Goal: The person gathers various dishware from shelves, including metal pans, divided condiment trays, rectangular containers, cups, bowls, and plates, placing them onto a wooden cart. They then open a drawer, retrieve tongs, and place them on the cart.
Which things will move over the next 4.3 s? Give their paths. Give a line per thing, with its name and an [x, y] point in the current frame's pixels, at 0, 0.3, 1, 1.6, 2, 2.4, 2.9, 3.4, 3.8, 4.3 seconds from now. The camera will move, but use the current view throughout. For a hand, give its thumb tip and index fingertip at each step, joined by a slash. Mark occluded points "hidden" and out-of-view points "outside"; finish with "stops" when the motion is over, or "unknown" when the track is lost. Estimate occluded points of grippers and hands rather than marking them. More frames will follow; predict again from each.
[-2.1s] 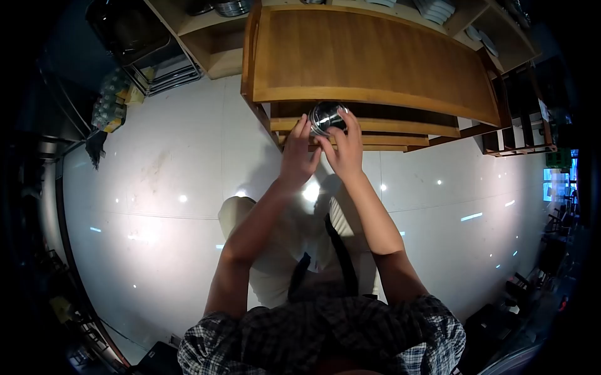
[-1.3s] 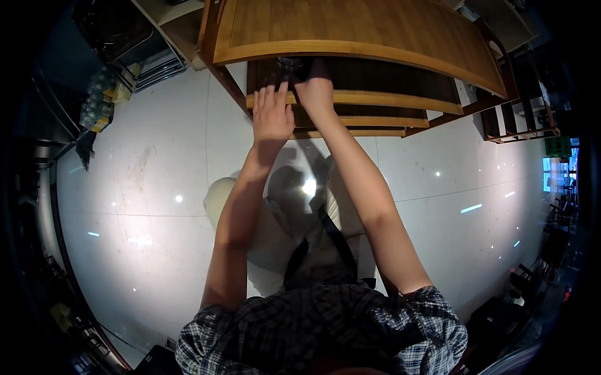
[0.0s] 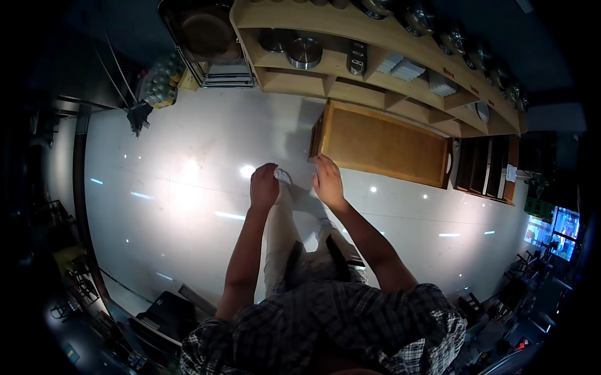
round steel plate: [303, 52] [303, 52] [303, 52] [304, 52] [279, 52] [254, 76] [262, 76] [264, 69] [247, 82] [216, 161]
round steel plate: hidden hidden hidden hidden [302, 42] [300, 49] [303, 49] [284, 41] [266, 57] [212, 166]
left hand: [271, 177]/[276, 164] [233, 138]/[237, 125] [258, 82]/[264, 68] [270, 83]/[275, 72] [270, 70]/[274, 59] [249, 85]/[253, 79] [256, 85]/[260, 81] [259, 77]/[260, 75] [244, 95]/[240, 96] [207, 175]/[217, 162]
right hand: [316, 176]/[318, 159] [294, 138]/[295, 123] [304, 77]/[305, 66] [302, 66]/[303, 63] [285, 71]/[285, 68] [303, 62]/[302, 57] [304, 61]/[305, 59] [293, 66]/[291, 60] [285, 91]/[277, 83] [229, 193]/[219, 183]

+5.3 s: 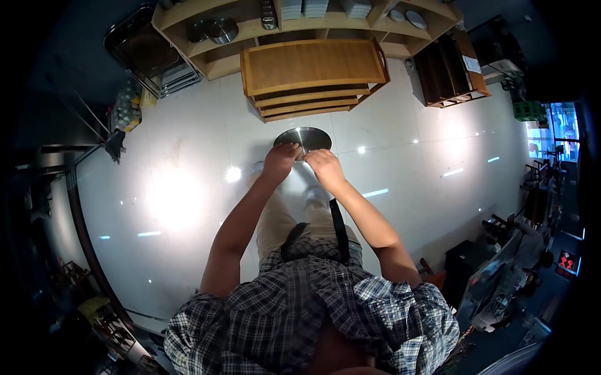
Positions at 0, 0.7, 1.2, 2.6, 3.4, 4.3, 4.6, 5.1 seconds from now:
round steel plate: [302, 143] [311, 118] [315, 97] [313, 83] hidden hidden hidden hidden
round steel plate: [302, 142] [313, 115] [315, 97] [313, 82] hidden hidden hidden hidden
left hand: [293, 156]/[300, 147] [307, 131]/[310, 123] [306, 123]/[304, 114] [298, 119]/[297, 110] [275, 135]/[274, 123] [172, 83]/[176, 79] [203, 59]/[208, 53] [213, 44]/[218, 33]
right hand: [311, 166]/[308, 157] [319, 135]/[314, 129] [320, 109]/[317, 105] [308, 93]/[312, 91] [296, 103]/[293, 94] [233, 71]/[235, 61] [246, 62]/[250, 54] [254, 32]/[257, 26]

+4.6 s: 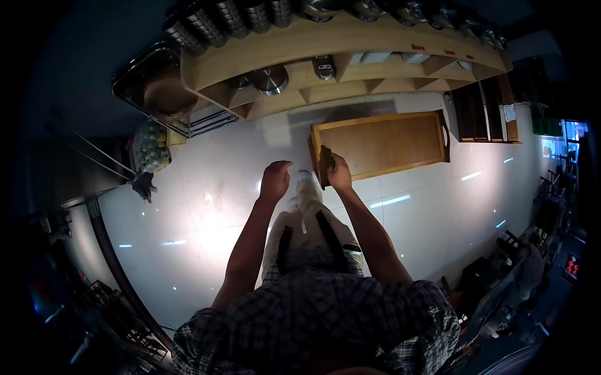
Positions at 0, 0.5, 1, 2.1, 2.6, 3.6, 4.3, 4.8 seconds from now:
divided steel condiment tray: [324, 66] [324, 66] [327, 72] [280, 106] [263, 119] [291, 119] [381, 186] [386, 164]
divided steel condiment tray: hidden hidden hidden [322, 61] [326, 70] [324, 99] [408, 191] [431, 155]
left hand: [286, 171]/[291, 163] [288, 138]/[291, 121] [274, 118]/[280, 106] [285, 117]/[291, 112] [265, 123]/[271, 116] [292, 127]/[298, 126] [400, 213]/[400, 215] [410, 185]/[416, 181]
right hand: [330, 165]/[333, 153] [331, 115]/[333, 105] [325, 81]/[326, 74] [302, 125]/[301, 122] [323, 78]/[323, 75] [334, 138]/[336, 137] [423, 230]/[424, 226] [440, 188]/[441, 187]

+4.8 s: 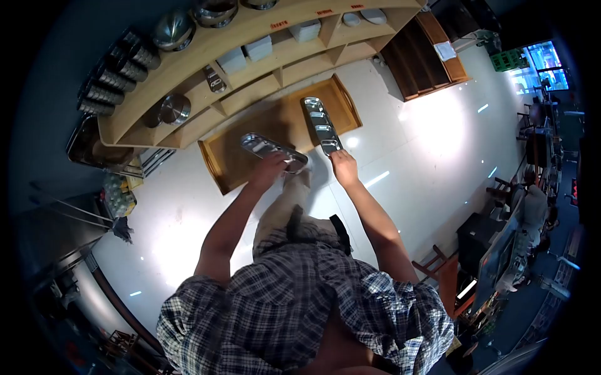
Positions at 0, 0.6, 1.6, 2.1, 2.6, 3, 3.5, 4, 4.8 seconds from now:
divided steel condiment tray: [274, 153] [311, 114] [309, 116] [309, 118] [240, 163] stops
divided steel condiment tray: [323, 127] [332, 105] [260, 147] stops
wooden cart: [280, 133] [280, 133] [280, 133] [280, 133] [282, 135] [281, 139] [254, 152] [230, 178] [228, 186]
left hand: [281, 168]/[287, 162] [311, 138]/[322, 126] [311, 135]/[315, 127] [312, 137]/[315, 129] [248, 158]/[235, 148] [216, 168]/[206, 175] [190, 182]/[188, 192] [175, 216]/[171, 216] [266, 151]/[259, 139]
right hand: [331, 159]/[332, 158] [341, 137]/[340, 135] [352, 112]/[350, 108] [352, 113]/[353, 106] [346, 107]/[348, 105] [342, 108]/[349, 106] [309, 116]/[316, 113] [279, 141]/[282, 140] [291, 131]/[291, 122]

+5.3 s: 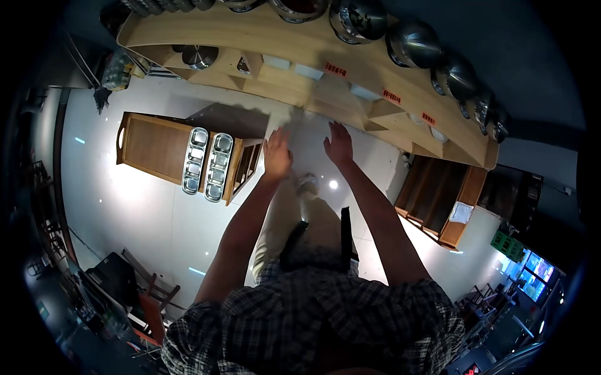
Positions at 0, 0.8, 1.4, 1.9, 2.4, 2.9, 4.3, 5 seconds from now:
white rectangular dish: [309, 70] [312, 64] [315, 67] [310, 107] [305, 101] [308, 166] [180, 290] [138, 244]
left hand: [287, 153]/[286, 131] [301, 92]/[298, 80] [304, 96]/[297, 85] [298, 107]/[297, 99] [295, 107]/[294, 107] [292, 193]/[298, 176] [193, 288]/[194, 283] [151, 250]/[152, 246]
right hand: [327, 138]/[332, 123] [316, 73]/[322, 64] [319, 71]/[325, 64] [322, 117]/[323, 112] [323, 117]/[321, 112] [326, 194]/[321, 181] [204, 290]/[200, 283] [156, 255]/[155, 249]

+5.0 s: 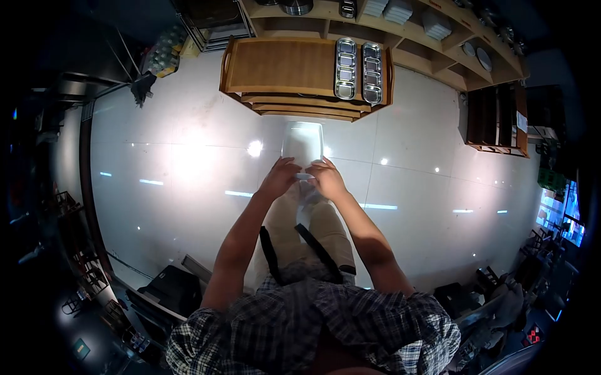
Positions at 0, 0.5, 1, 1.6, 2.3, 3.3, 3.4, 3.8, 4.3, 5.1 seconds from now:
white rectangular dish: [302, 149] [309, 137] [323, 133] [342, 101] [348, 90] hidden hidden hidden hidden hidden
left hand: [297, 180]/[301, 172] [304, 157]/[306, 152] [315, 146]/[318, 141] [306, 138]/[308, 133] [303, 137]/[306, 134] [301, 136]/[310, 129] [299, 132]/[309, 118] [343, 120]/[353, 109] [442, 94]/[440, 93] [415, 34]/[413, 22]
right hand: [311, 181]/[308, 172] [314, 158]/[312, 152] [323, 153]/[324, 149] [347, 117]/[346, 111] [353, 104]/[353, 98] [342, 170]/[355, 155] [347, 173]/[362, 157] [399, 167]/[410, 157] [463, 122]/[466, 113] [433, 43]/[432, 34]

